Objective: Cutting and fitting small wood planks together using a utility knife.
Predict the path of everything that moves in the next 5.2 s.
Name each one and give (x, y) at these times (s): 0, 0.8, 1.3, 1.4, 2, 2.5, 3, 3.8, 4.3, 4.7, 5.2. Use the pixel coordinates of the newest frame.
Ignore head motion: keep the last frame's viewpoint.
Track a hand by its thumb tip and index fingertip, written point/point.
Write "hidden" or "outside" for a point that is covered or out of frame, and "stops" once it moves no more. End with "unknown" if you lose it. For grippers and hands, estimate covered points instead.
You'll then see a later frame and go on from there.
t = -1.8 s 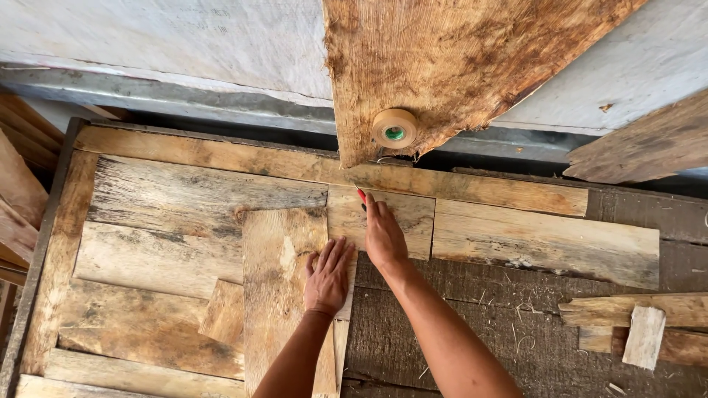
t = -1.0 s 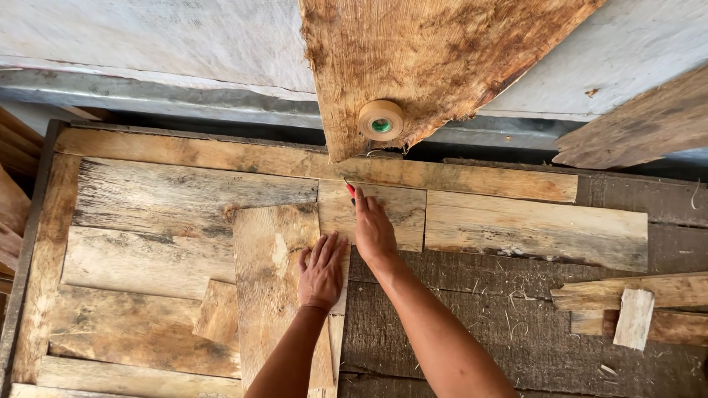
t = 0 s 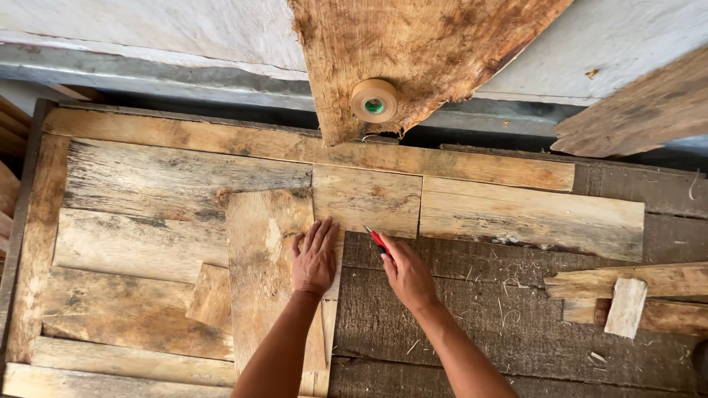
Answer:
red utility knife: (378, 241) (363, 229) (362, 230) (361, 229) (363, 229) (357, 228) (358, 227) (359, 225) (363, 227) (371, 227) (380, 228)
right hand: (383, 256)/(383, 232) (385, 237)/(367, 223) (382, 240)/(366, 225) (381, 240)/(366, 224) (382, 240)/(367, 225) (390, 233)/(362, 221) (391, 229)/(363, 221) (390, 227)/(362, 221) (394, 227)/(368, 223) (403, 229)/(375, 223) (412, 230)/(383, 223)

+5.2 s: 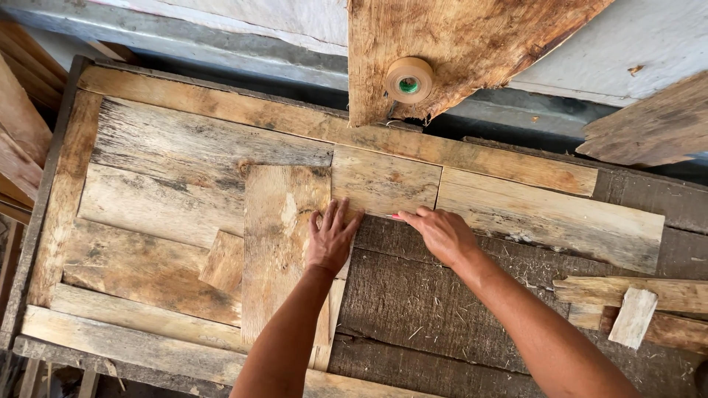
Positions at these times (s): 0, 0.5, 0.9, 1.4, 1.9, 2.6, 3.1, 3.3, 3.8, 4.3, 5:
red utility knife: (398, 217) (410, 219) (409, 218) (407, 218) (411, 218) (423, 221) (429, 222) (433, 223) (441, 228) (439, 225) (403, 213)
left hand: (341, 230)/(362, 207) (338, 230)/(362, 207) (360, 241)/(380, 211) (383, 246)/(389, 212) (385, 246)/(388, 212) (387, 246)/(389, 212) (385, 246)/(388, 212) (386, 246)/(389, 212) (383, 246)/(388, 210) (376, 246)/(386, 211) (357, 217)/(358, 195)
right hand: (431, 221)/(401, 212) (445, 224)/(411, 215) (439, 222)/(411, 215) (446, 222)/(413, 214) (447, 222)/(413, 215) (461, 227)/(425, 218) (465, 229)/(431, 220) (470, 229)/(437, 220) (470, 231)/(444, 220) (472, 239)/(444, 223) (429, 226)/(409, 212)

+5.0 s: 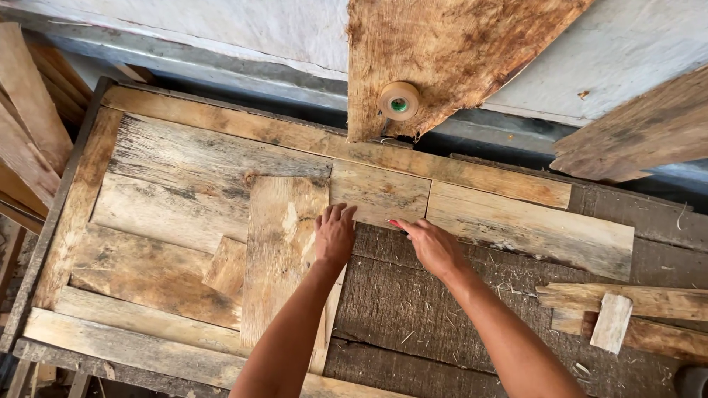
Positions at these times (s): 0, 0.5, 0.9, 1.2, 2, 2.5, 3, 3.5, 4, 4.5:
red utility knife: (395, 223) (375, 221) (372, 221) (371, 221) (387, 225) (411, 250) (402, 258) (411, 255) (373, 287) (335, 287)
thin wood sliver: hidden hidden hidden hidden hidden (384, 242) (376, 237) (387, 240) (310, 237) (232, 252)
left hand: (352, 227)/(354, 206) (353, 223)/(353, 209) (353, 224)/(353, 209) (353, 223)/(354, 208) (362, 223)/(354, 209) (356, 222)/(353, 210) (350, 231)/(352, 210) (369, 242)/(366, 235) (308, 266)/(310, 260) (253, 283)/(239, 272)
right hand: (418, 235)/(401, 222) (394, 229)/(379, 219) (392, 230)/(378, 220) (392, 230)/(377, 220) (412, 232)/(394, 225) (434, 254)/(414, 247) (405, 261)/(408, 260) (400, 270)/(406, 269) (361, 300)/(369, 306) (324, 301)/(329, 295)

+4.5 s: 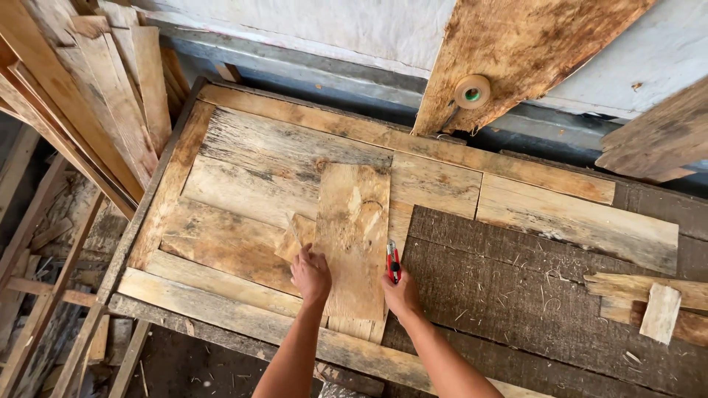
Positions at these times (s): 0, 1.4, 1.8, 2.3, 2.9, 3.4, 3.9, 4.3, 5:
red utility knife: (393, 263) (558, 314) (582, 302) (584, 283) (580, 281) (575, 276) (572, 272) stops
wide tan wood plank with a knot: (352, 240) (462, 274) (490, 282) (492, 268) (490, 264) (484, 261) stops
left hand: (322, 254)/(310, 245) (425, 286)/(429, 289) (438, 294)/(428, 302) (458, 296)/(444, 274) (460, 300)/(450, 268) (458, 296)/(449, 266) stops
right hand: (384, 275)/(387, 271) (535, 309)/(544, 301) (559, 301)/(570, 294) (560, 284)/(569, 283) (558, 280)/(566, 275) (554, 277)/(560, 272) (554, 278)/(559, 276) (550, 277)/(555, 280) (552, 279)/(557, 282)

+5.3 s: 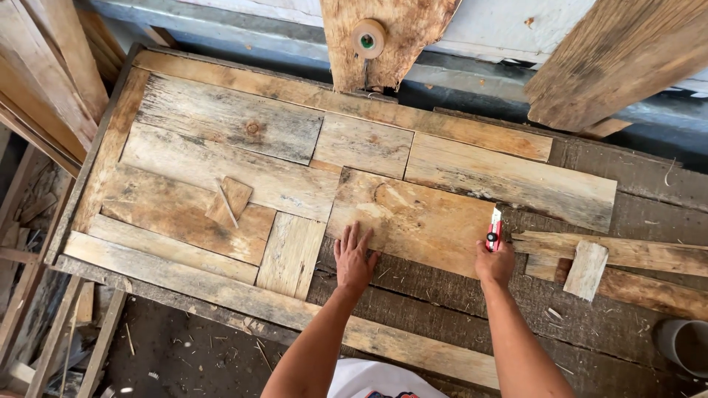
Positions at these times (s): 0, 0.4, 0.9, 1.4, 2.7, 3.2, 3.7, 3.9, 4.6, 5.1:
red utility knife: (493, 232) (493, 234) (464, 256) (359, 292) (314, 278) (317, 269) (313, 269) (317, 270) (320, 265) (326, 260)
left hand: (377, 253)/(369, 227) (375, 256)/(370, 230) (346, 269)/(338, 248) (286, 293)/(280, 263) (273, 286)/(262, 258) (271, 288)/(259, 259) (269, 288)/(257, 259) (268, 289)/(257, 259) (261, 286)/(253, 260) (256, 285)/(253, 261)
right hand: (479, 241)/(486, 243) (479, 242)/(489, 245) (451, 264)/(463, 260) (352, 302)/(360, 292) (301, 289)/(311, 289) (304, 280)/(305, 283) (302, 279)/(304, 279) (305, 278)/(308, 277) (310, 272)/(316, 282) (317, 268)/(322, 277)

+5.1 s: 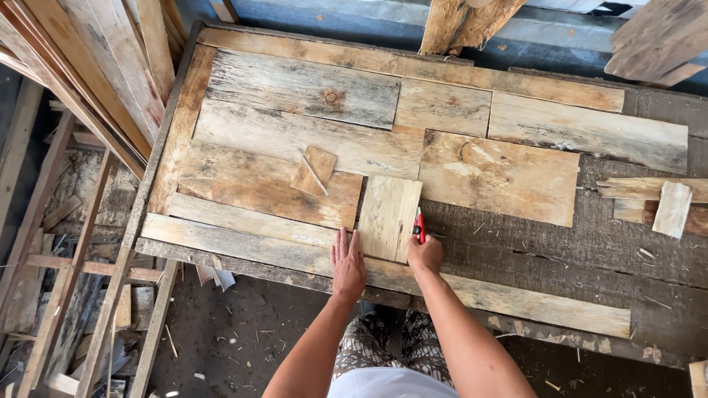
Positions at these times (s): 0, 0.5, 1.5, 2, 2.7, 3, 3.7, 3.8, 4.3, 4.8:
red utility knife: (419, 228) (416, 229) (414, 229) (415, 234) (413, 238) (410, 237) (409, 210) (408, 207) (410, 207) (412, 195)
right hand: (411, 236)/(416, 245) (410, 239)/(412, 246) (408, 240)/(412, 245) (405, 245)/(412, 246) (404, 247)/(410, 248) (403, 247)/(411, 247) (412, 227)/(416, 202) (412, 224)/(415, 201) (414, 223)/(415, 200) (417, 209)/(419, 186)

